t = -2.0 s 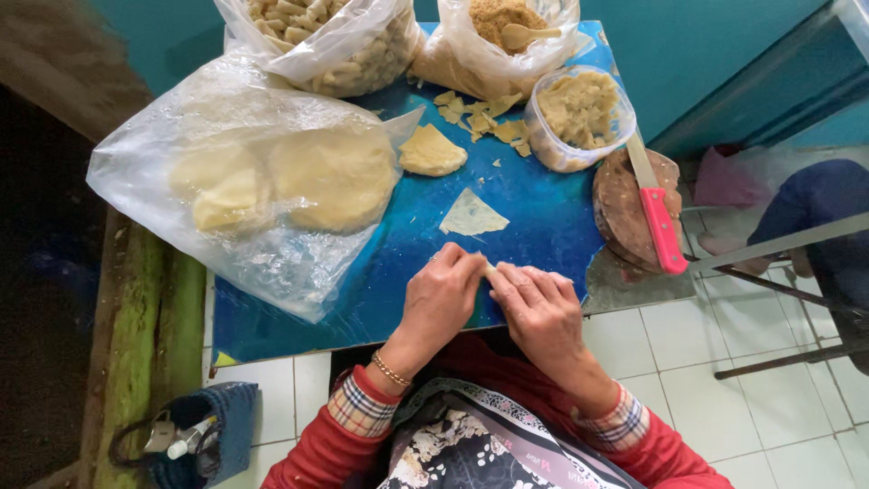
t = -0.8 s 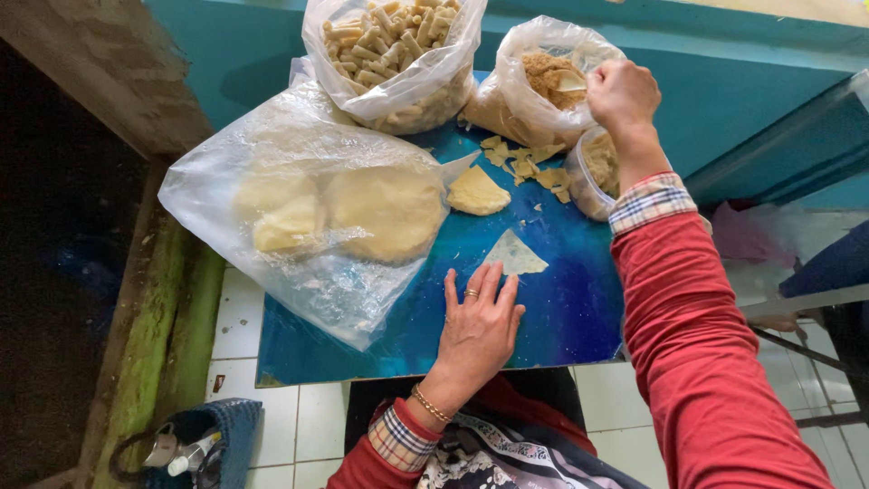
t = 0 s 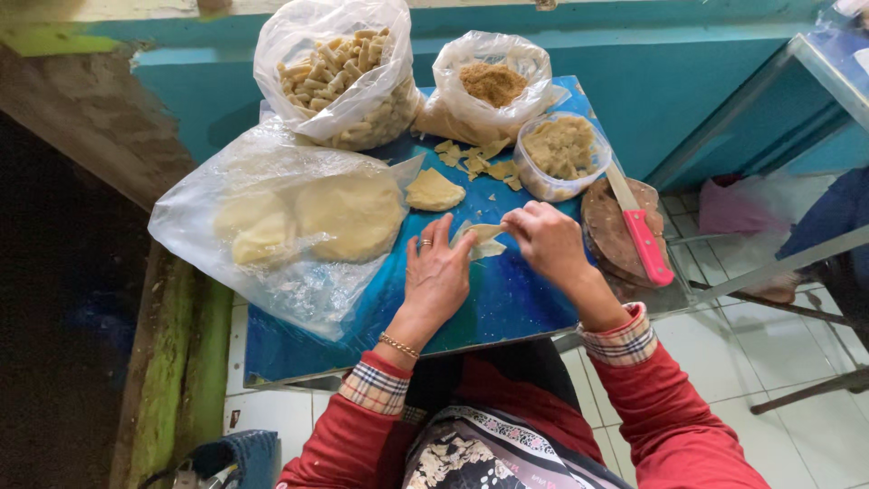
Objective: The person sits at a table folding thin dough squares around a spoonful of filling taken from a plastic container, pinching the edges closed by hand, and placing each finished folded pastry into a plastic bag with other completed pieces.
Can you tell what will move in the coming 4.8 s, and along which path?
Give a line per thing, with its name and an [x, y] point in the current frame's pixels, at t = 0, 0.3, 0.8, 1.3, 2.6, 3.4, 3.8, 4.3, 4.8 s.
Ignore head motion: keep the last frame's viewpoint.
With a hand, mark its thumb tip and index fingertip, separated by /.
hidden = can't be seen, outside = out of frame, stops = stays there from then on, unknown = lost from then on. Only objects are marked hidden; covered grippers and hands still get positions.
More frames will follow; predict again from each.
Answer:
small plastic spoon: [489, 231] [492, 231] [512, 90] [502, 97] stops
thin dough wrapper: [481, 244] [481, 244] [481, 244] [481, 244] [465, 233] [466, 232] [468, 235] [468, 229] [466, 226]
left hand: [464, 258]/[472, 233] [459, 266]/[470, 244] [481, 261]/[477, 235] [460, 262]/[452, 242] [462, 246]/[457, 243] [462, 233]/[458, 233] [467, 239]/[461, 234] [464, 237]/[460, 229] [460, 225]/[458, 220]
right hand: [503, 226]/[507, 226] [511, 225]/[514, 224] [540, 87]/[544, 91] [505, 201]/[515, 200] [467, 244]/[469, 237] [469, 231]/[474, 221] [472, 232]/[471, 228] [470, 230]/[473, 224] [469, 225]/[470, 220]

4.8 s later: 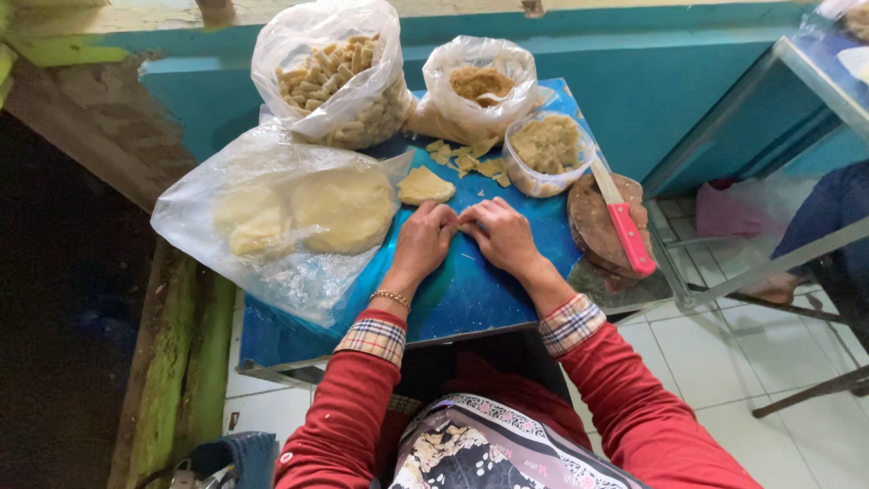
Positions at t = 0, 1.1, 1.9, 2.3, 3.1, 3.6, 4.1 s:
thin dough wrapper: [458, 223] [411, 4] hidden hidden hidden hidden hidden
left hand: [454, 224]/[453, 220] [437, 232]/[429, 198] [435, 225]/[428, 195] [433, 226]/[426, 196] [431, 225]/[420, 193] [427, 224]/[418, 198] [429, 222]/[428, 215]
right hand: [463, 225]/[464, 220] [420, 26]/[417, 2] [434, 187]/[437, 184] [444, 161]/[445, 164] [435, 187]/[442, 179] [446, 197]/[442, 184] [438, 187]/[439, 178]

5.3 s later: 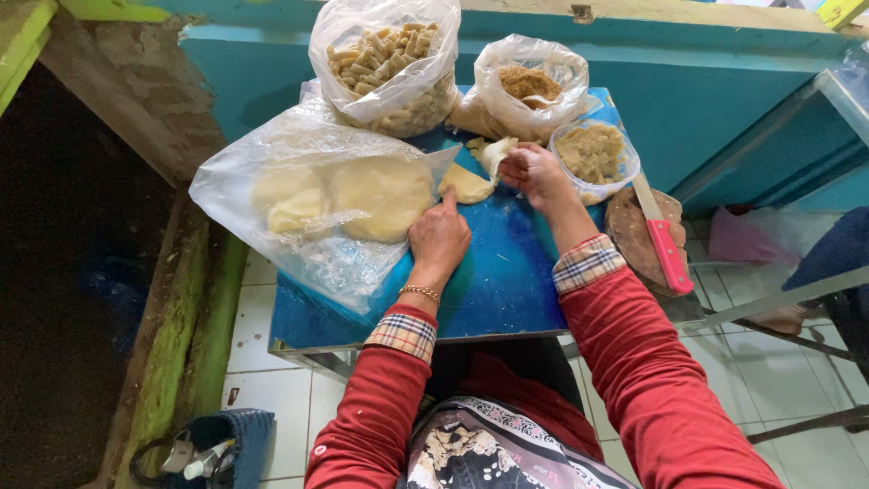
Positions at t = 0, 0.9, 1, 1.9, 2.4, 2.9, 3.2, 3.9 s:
thin dough wrapper: [496, 155] [488, 257] [490, 269] [504, 281] [539, 280] [513, 267] [512, 274] [509, 306]
thin lacy dough wrapper: hidden hidden hidden hidden [489, 301] [460, 289] [471, 291] [434, 274]
left hand: [456, 214]/[452, 188] [488, 267]/[491, 264] [493, 277]/[492, 271] [480, 286]/[472, 280] [483, 291]/[476, 270] [469, 285]/[455, 245] [464, 289]/[464, 253] [507, 307]/[506, 313]
right hand: [508, 146]/[506, 142] [499, 276]/[501, 258] [501, 275]/[503, 265] [521, 285]/[519, 278] [568, 271]/[562, 265] [519, 293]/[524, 273] [516, 300]/[522, 285] [520, 308]/[521, 304]

